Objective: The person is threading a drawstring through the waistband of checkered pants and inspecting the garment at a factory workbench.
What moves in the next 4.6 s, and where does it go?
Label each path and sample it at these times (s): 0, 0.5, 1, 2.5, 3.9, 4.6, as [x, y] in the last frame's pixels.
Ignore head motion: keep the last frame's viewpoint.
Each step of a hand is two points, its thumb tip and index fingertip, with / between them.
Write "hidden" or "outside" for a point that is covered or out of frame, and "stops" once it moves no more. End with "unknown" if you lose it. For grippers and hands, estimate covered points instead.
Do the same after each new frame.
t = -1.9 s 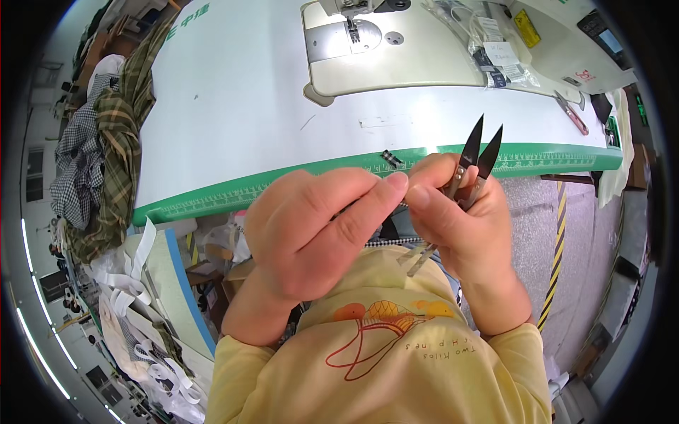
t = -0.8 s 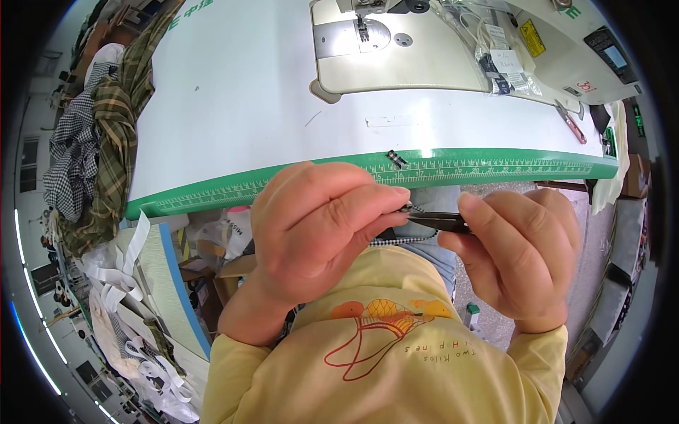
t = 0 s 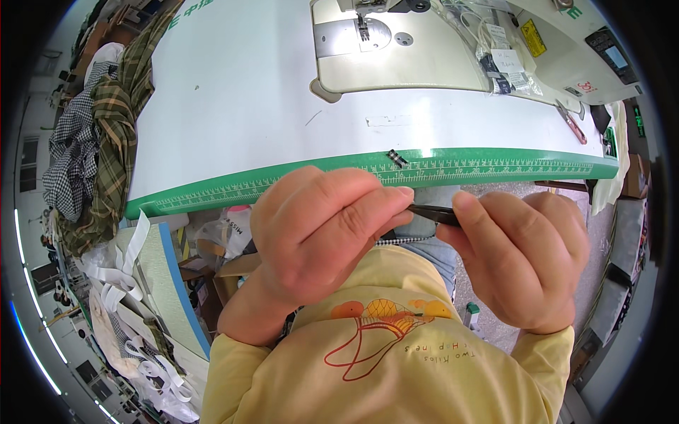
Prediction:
black-bladed thread snips: [443, 215] [504, 210] [467, 208] [385, 55] [387, 47] [384, 50]
checkered drawstring: [403, 241] [408, 239] [390, 236] [314, 167] stops
left hand: [392, 215]/[395, 193] [386, 209]/[378, 191] [378, 197]/[369, 183] [331, 58]/[357, 52] [340, 46]/[356, 39] [335, 49]/[354, 41]
right hand: [457, 222]/[472, 193] [449, 227]/[477, 191] [395, 200]/[403, 176] [404, 65]/[412, 52] [410, 58]/[417, 56] [407, 60]/[416, 55]

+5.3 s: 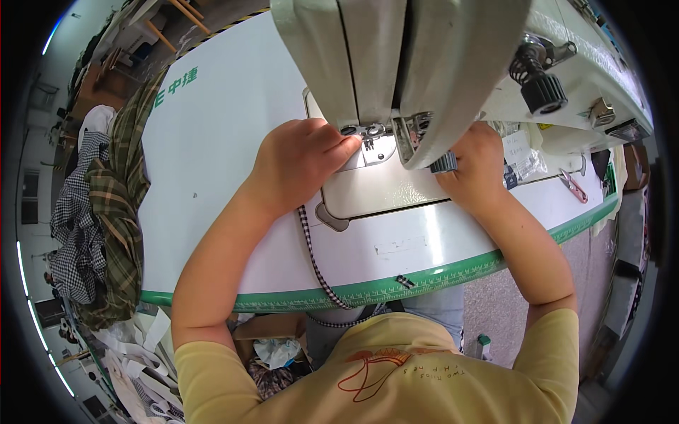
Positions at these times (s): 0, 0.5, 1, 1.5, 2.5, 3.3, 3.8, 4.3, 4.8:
right hand: [433, 148]/[425, 137] [433, 144]/[422, 126] [429, 146]/[423, 130] [425, 153]/[415, 141] [426, 153]/[415, 141] [434, 147]/[432, 133] [419, 137]/[437, 138] [420, 144]/[425, 141] [414, 151]/[420, 147]

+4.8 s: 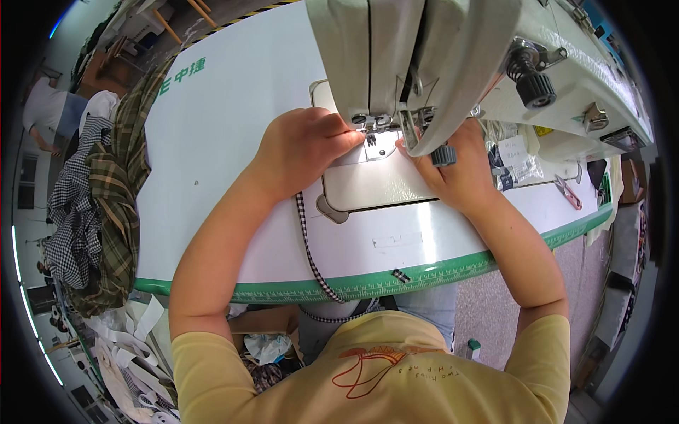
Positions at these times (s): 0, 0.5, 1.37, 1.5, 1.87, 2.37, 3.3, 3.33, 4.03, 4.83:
checkered drawstring: [321, 280] [319, 280] [377, 269] [376, 267] [380, 265] [383, 265] [387, 263] [387, 263] [389, 262] [395, 257]
left hand: [334, 145]/[352, 139] [334, 145]/[347, 142] [345, 156]/[356, 151] [346, 163]/[365, 151] [352, 180]/[368, 159] [350, 172]/[368, 151] [347, 175]/[365, 156] [347, 175]/[365, 157] [349, 169]/[362, 154] [347, 157]/[352, 149]
right hand: [414, 149]/[420, 145] [408, 157]/[419, 149] [384, 188]/[387, 187] [385, 188]/[387, 187] [392, 184]/[401, 189] [389, 182]/[400, 190] [391, 178]/[400, 181] [391, 179]/[400, 182] [387, 172]/[397, 175] [411, 154]/[417, 149]

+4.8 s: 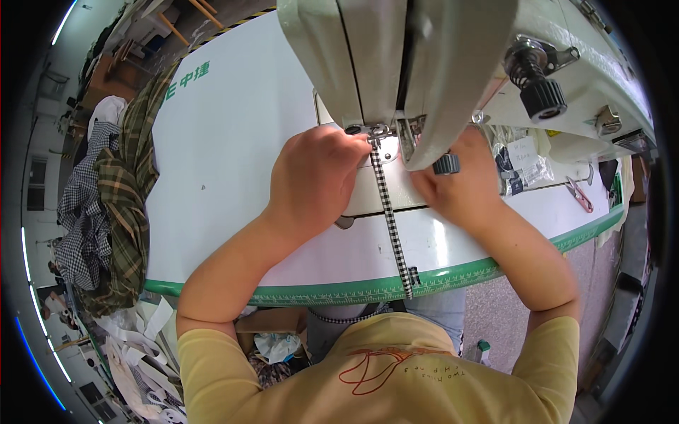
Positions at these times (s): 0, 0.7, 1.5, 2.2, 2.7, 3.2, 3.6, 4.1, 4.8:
black-bladed thread snips: hidden [443, 187] [416, 359] [461, 382] [458, 387] [485, 382] [480, 229] [502, 262] [502, 262]
checkered drawstring: [401, 263] [400, 281] [368, 370] [393, 371] [390, 358] [389, 359] [367, 376] [343, 364] [318, 382]
left hand: [352, 161]/[357, 153] [327, 184]/[314, 182] [376, 348]/[379, 325] [376, 350]/[374, 353] [374, 361]/[384, 369] [368, 366]/[382, 369] [360, 345]/[365, 349] [305, 348]/[339, 313] [211, 343]/[224, 317]
right hand: [417, 157]/[424, 152] [464, 190]/[457, 184] [368, 351]/[404, 350] [408, 356]/[411, 352] [406, 359]/[407, 359] [435, 350]/[448, 347] [476, 238]/[493, 216] [350, 356]/[341, 327] [472, 142]/[474, 129]

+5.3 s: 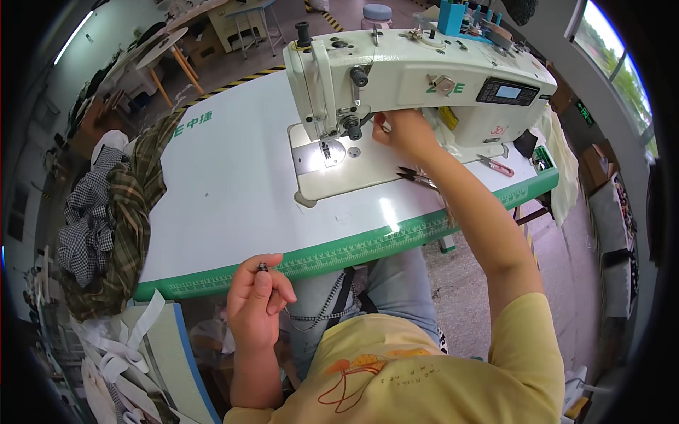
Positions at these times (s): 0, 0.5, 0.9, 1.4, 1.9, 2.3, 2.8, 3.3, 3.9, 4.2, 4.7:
checkered drawstring: [308, 317] [319, 305] [323, 311] [319, 307] [306, 284] [331, 298] [318, 283] [252, 337] [196, 377] [169, 373] [209, 340]
thin metal drawstring threader: hidden [386, 192] [360, 236] [355, 252] [359, 278] [370, 300] [355, 270] [336, 313] [122, 315] [107, 350] [122, 314]
green plaid garment: [129, 207] [129, 207] [129, 207] [129, 207] [129, 207] [129, 207] [129, 207] [129, 207] [129, 207] [125, 247] [191, 198]
left hand: [257, 273]/[273, 256] [307, 255]/[312, 254] [318, 247]/[321, 254] [312, 246]/[317, 244] [267, 210]/[278, 210] [269, 183]/[272, 180] [334, 291]/[334, 263] [306, 333]/[308, 318] [148, 347]/[158, 339] [132, 365]/[135, 357] [146, 329]/[151, 322]
right hand: [380, 129]/[383, 121] [436, 168]/[409, 172] [426, 228]/[404, 228] [411, 250]/[390, 246] [406, 259]/[386, 259] [441, 270]/[412, 274] [426, 238]/[394, 240] [413, 263]/[383, 259] [162, 280]/[144, 263] [125, 268]/[115, 264] [215, 119]/[215, 116]

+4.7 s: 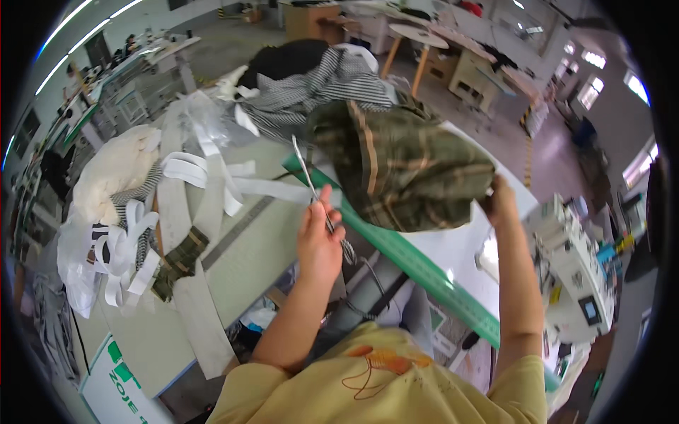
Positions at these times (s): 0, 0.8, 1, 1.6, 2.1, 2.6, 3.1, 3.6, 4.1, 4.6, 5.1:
checkered drawstring: [361, 270] [312, 225] [312, 214] [341, 110] [354, 117] [296, 146] [295, 180] [390, 224] [342, 255] [339, 187] hidden
thin metal drawstring threader: [304, 170] [321, 60] [314, 74] hidden outside outside [257, 25] [312, 136] [369, 261] [360, 47] [552, 129]
green plaid garment: [401, 170] [432, 189] [432, 189] [432, 189] [432, 189] [432, 189] [432, 189] [432, 189] [432, 189] [432, 189] hidden
black-and-white checkered pants: [313, 93] [339, 100] [334, 107] [354, 44] [351, 57] [425, 54] [406, 171] [412, 170] [434, 167] [406, 172] [424, 188]
left hand: [310, 204]/[322, 206] [303, 78]/[304, 85] [295, 92]/[296, 99] outside outside outside [241, 54]/[250, 60] [365, 220]/[361, 218] [337, 232]/[333, 233] [339, 63]/[342, 69] [520, 117]/[503, 130]
right hand: [489, 167]/[484, 161] [574, 340]/[558, 348] [482, 187]/[475, 179] [428, 68]/[421, 64] [377, 141]/[378, 123] unknown

